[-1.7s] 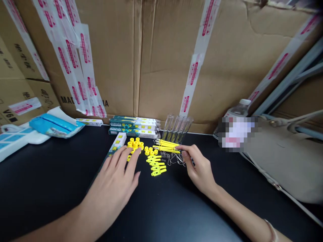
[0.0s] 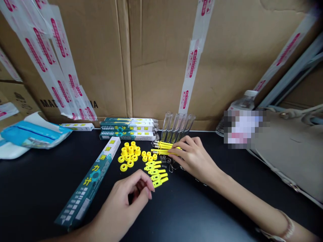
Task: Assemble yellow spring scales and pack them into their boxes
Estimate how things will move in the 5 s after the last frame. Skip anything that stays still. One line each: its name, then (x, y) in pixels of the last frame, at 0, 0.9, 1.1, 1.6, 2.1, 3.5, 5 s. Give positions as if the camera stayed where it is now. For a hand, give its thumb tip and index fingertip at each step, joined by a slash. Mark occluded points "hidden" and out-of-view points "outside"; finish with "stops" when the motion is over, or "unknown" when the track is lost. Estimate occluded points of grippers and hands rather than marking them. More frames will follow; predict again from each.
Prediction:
yellow rod with metal spring: (165, 153) (163, 159) (149, 174) (132, 184) (136, 189) (140, 202) (140, 178)
left hand: (152, 187)/(151, 194) (150, 175)/(151, 168) (147, 171)/(149, 180) (134, 161)/(139, 171) (143, 166)/(148, 171) (150, 178)/(153, 180) (151, 177)/(135, 179)
right hand: (171, 154)/(170, 153) (167, 160)/(167, 161) (156, 181)/(156, 181) (170, 176)/(167, 174) (191, 163)/(198, 183) (146, 167)/(138, 160) (159, 193)/(159, 176)

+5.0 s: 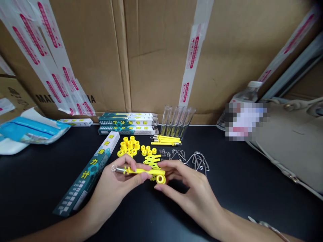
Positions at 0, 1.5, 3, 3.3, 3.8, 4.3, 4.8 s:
yellow rod with metal spring: (139, 171) (142, 179) (142, 184) (142, 177) (148, 178) (144, 173) (143, 172)
yellow ring cap: (160, 179) (159, 178) (160, 184) (156, 177) (155, 177) (145, 171) (137, 174)
left hand: (149, 170)/(133, 172) (152, 179)/(146, 179) (154, 182)/(153, 183) (152, 176)/(150, 173) (152, 177)/(152, 174) (150, 172)/(154, 168) (142, 169)/(147, 167)
right hand: (158, 186)/(158, 169) (157, 186)/(158, 173) (158, 190)/(156, 185) (159, 182)/(153, 175) (160, 184)/(156, 174) (164, 176)/(158, 164) (187, 150)/(182, 151)

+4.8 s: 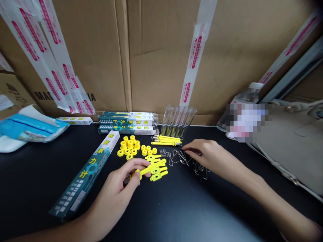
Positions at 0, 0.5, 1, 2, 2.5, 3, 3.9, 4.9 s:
yellow rod with metal spring: (144, 171) (144, 171) (145, 171) (145, 171) (146, 170) (146, 171) (144, 177) (146, 182)
yellow ring cap: (137, 174) (136, 175) (135, 175) (134, 175) (134, 175) (134, 175) (133, 183) (136, 186)
metal wire hook: (174, 158) (174, 158) (174, 158) (170, 157) (172, 156) (174, 153) (172, 164) (172, 164)
left hand: (142, 169)/(148, 167) (142, 168)/(149, 168) (145, 169)/(149, 172) (145, 168)/(149, 173) (145, 168)/(149, 173) (145, 169)/(149, 174) (150, 173)/(152, 171) (152, 182)/(153, 185)
right hand: (188, 151)/(183, 151) (184, 151)/(183, 153) (175, 163)/(175, 160) (173, 160)/(174, 163) (173, 161)/(173, 159) (173, 156)/(177, 163) (174, 155)/(179, 165) (175, 155)/(173, 162)

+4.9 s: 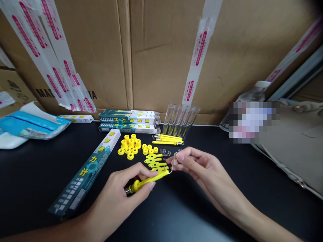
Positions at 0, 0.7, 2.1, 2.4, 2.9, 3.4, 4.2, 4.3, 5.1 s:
yellow rod with metal spring: (146, 182) (134, 179) (138, 184) (140, 184) (141, 189) (136, 189) (130, 190) (130, 191) (140, 191)
yellow ring cap: (136, 186) hidden hidden hidden (127, 202) (128, 192) (124, 193) (125, 193) (128, 207)
metal wire hook: (173, 163) (160, 174) (159, 185) (159, 185) (161, 177) (156, 185) (150, 178) (151, 182) (157, 178)
left hand: (153, 182)/(154, 186) (149, 174)/(151, 172) (155, 181)/(157, 187) (154, 182)/(155, 187) (153, 183)/(149, 191) (150, 183)/(145, 193) (149, 174)/(150, 175) (149, 174)/(147, 179) (150, 173)/(146, 186)
right hand: (177, 155)/(175, 162) (159, 185)/(168, 184) (155, 194)/(152, 172) (156, 194)/(158, 175) (165, 180)/(160, 180) (153, 188)/(158, 190) (152, 185)/(152, 190) (150, 187)/(155, 189) (163, 186)/(158, 190)

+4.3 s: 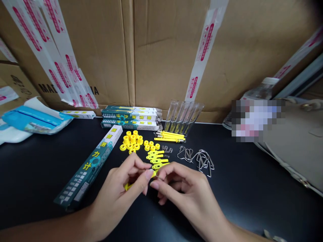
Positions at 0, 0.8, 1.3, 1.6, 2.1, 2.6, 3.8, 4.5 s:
yellow rod with metal spring: (132, 185) (142, 185) (145, 193) (143, 198) (143, 201) (143, 203) stops
yellow ring cap: (127, 187) (131, 200) (133, 210) (134, 214) (135, 217) (134, 221) (134, 224) (133, 225)
metal wire hook: (153, 177) (159, 173) (162, 175) (163, 175) (164, 176) (164, 177) stops
left hand: (151, 169)/(149, 174) (152, 168)/(148, 181) (159, 172)/(146, 188) (161, 171)/(147, 188) (162, 171)/(150, 189) (160, 172)/(149, 192) (162, 176)/(149, 195) (164, 177)/(149, 193)
right hand: (152, 182)/(156, 184) (165, 181)/(160, 184) (166, 181)/(173, 200) (167, 183)/(173, 201) (168, 184)/(175, 206) (169, 186)/(174, 205) (168, 186)/(174, 209) (168, 186)/(172, 207)

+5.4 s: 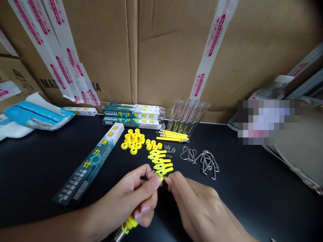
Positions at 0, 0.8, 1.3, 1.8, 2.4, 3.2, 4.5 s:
yellow rod with metal spring: (141, 207) (141, 208) (140, 213) (141, 206) (151, 163) (142, 167) (140, 162)
yellow ring cap: (132, 221) (132, 220) (130, 226) (132, 218) (141, 166) (136, 157) (137, 186)
metal wire hook: (160, 176) (163, 173) (166, 182) (170, 173) (183, 156) (159, 191) (134, 199)
left hand: (164, 175)/(151, 190) (165, 179)/(156, 190) (168, 185)/(161, 189) (167, 180)/(168, 192) (158, 180)/(155, 156) (145, 155)/(148, 151) (145, 155)/(151, 168)
right hand: (177, 183)/(172, 203) (165, 172)/(160, 174) (168, 181)/(161, 187) (171, 163)/(167, 163) (186, 152)/(185, 153) (159, 181)/(156, 194) (182, 150)/(174, 152)

